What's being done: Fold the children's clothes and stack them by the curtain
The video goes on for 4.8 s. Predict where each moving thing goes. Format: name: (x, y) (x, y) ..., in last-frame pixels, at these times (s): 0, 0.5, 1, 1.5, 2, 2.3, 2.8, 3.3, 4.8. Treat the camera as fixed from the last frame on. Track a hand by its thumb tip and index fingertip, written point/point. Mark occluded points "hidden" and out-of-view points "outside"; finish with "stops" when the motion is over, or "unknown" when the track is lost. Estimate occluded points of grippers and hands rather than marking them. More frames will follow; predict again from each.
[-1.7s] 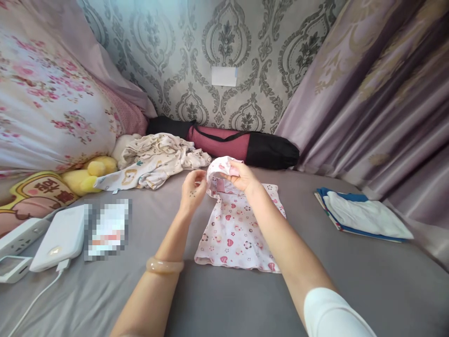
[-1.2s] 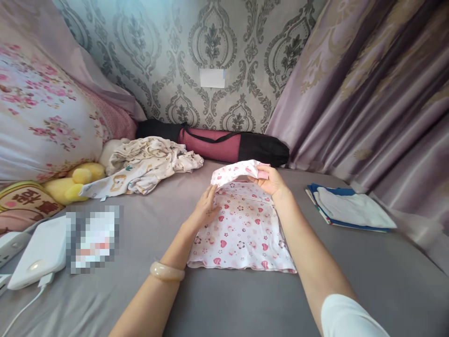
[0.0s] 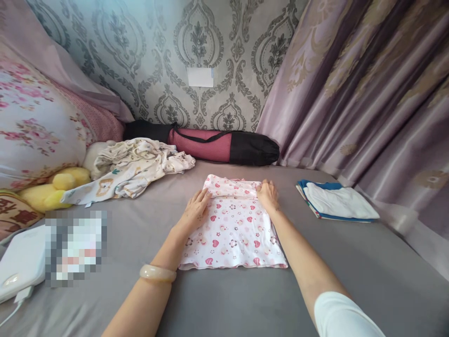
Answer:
pink heart-print baby shirt: (234, 223) (231, 222) (231, 222) (231, 222) (231, 222) (234, 223) (236, 224) (243, 244) (236, 220)
left hand: (205, 207)/(211, 195) (211, 208)/(211, 194) (214, 210)/(210, 198) (212, 209)/(205, 196) (190, 250)/(185, 243) (196, 259)/(195, 240) (182, 263)/(194, 248) (186, 283)/(187, 288) (200, 201)/(198, 199)
right hand: (258, 186)/(259, 183) (211, 190)/(208, 181) (226, 191)/(225, 182) (256, 206)/(255, 195) (280, 246)/(278, 238) (281, 256)/(273, 247) (296, 263)/(284, 252) (316, 291)/(303, 286) (275, 204)/(271, 199)

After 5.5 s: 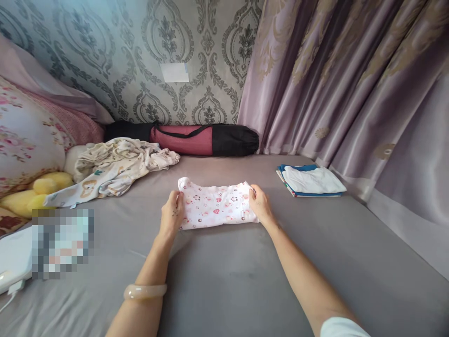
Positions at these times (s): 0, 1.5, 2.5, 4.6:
pink heart-print baby shirt: (217, 205) (217, 205) (220, 206) (197, 206)
left hand: (182, 196)/(183, 198) (201, 206)/(196, 196) (216, 200)/(216, 191) unknown
right hand: (251, 191)/(248, 187) (229, 204)/(230, 193) (248, 195)/(252, 203) (208, 186)/(202, 185)

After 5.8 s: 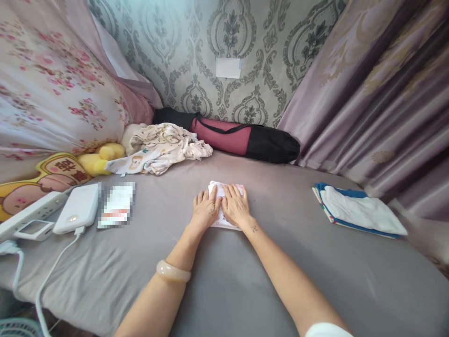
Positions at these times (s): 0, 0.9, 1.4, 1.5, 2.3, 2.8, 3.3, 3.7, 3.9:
pink heart-print baby shirt: (227, 204) (226, 205) (225, 205) (225, 205) (240, 207) (240, 210) (234, 195) stops
left hand: (220, 198)/(215, 187) (211, 195)/(208, 184) (212, 195)/(207, 194) (213, 195)/(208, 196) (228, 198)/(226, 198) (230, 197)/(235, 196) (223, 194)/(221, 183) (228, 197)/(226, 185) (231, 199)/(230, 187)
right hand: (225, 198)/(224, 186) (236, 214)/(248, 197) (242, 204)/(241, 205) (241, 203)/(240, 204) (253, 200)/(250, 198) (256, 196)/(255, 198) (273, 187)/(253, 193) (250, 202)/(243, 196) (244, 203)/(244, 197)

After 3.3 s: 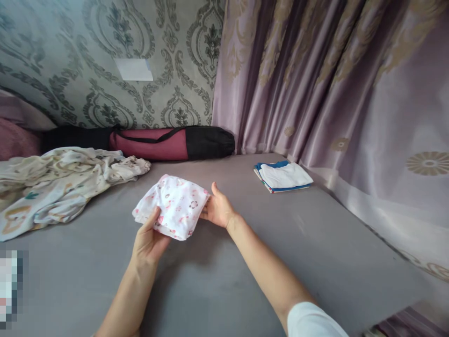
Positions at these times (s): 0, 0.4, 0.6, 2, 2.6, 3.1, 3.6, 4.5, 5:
pink heart-print baby shirt: (174, 206) (175, 206) (177, 208) (299, 169) (287, 168) (287, 171) stops
left hand: (162, 210)/(158, 198) (169, 211)/(165, 198) (174, 211)/(170, 199) (163, 217)/(166, 208) (164, 217)/(166, 209) (165, 218)/(165, 213) stops
right hand: (213, 183)/(195, 196) (189, 208)/(185, 202) (186, 210)/(188, 203) (304, 175)/(303, 167) (291, 173)/(291, 167) (295, 176)/(295, 172) (304, 171)/(305, 167) (276, 171)/(279, 164) (274, 171)/(276, 167)

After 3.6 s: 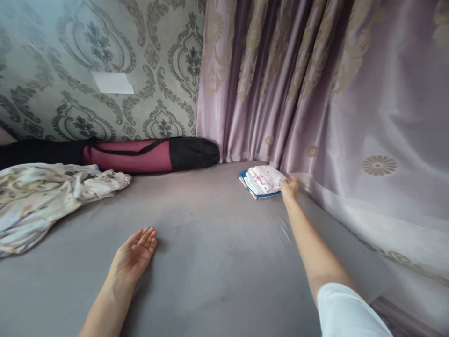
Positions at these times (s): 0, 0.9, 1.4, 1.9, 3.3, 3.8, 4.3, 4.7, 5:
cream patterned baby top: (34, 182) (34, 182) (34, 182) (34, 182) (34, 182) (34, 182) (23, 192) (108, 204) (137, 214)
left hand: (145, 235)/(144, 230) (145, 234)/(148, 229) (146, 234)/(148, 229) (156, 230)/(157, 227) (71, 210)/(71, 207) unknown
right hand: (282, 177)/(283, 172) (258, 178)/(261, 171) (257, 178)/(258, 173) (261, 175)/(264, 171) (177, 228)/(177, 217) (177, 228)/(178, 218) (177, 228)/(178, 217) (177, 228)/(177, 217) (180, 219)/(179, 213)

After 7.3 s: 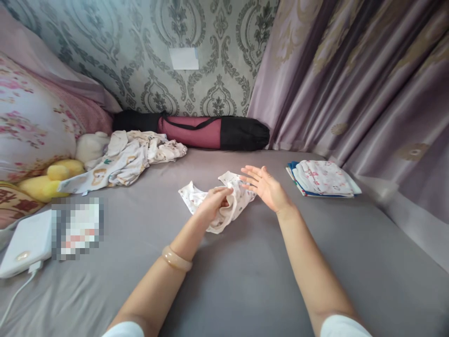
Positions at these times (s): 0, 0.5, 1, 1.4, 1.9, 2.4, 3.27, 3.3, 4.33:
cream patterned baby top: (224, 200) (215, 189) (212, 172) (216, 177) (216, 182) (238, 180) (236, 160) (237, 159) (261, 161)
left hand: (233, 190)/(231, 196) (204, 169)/(197, 167) (207, 173)/(207, 147) (214, 176)/(212, 148) (192, 161)/(194, 154) (201, 155)/(201, 154) (206, 140)/(197, 136) (206, 139)/(197, 135) (214, 130)/(207, 133)
right hand: (263, 165)/(245, 167) (226, 194)/(225, 201) (210, 212)/(214, 183) (228, 189)/(225, 183) (243, 175)/(247, 174) (264, 155)/(265, 152) (277, 138)/(277, 135) (277, 138)/(277, 134) unknown

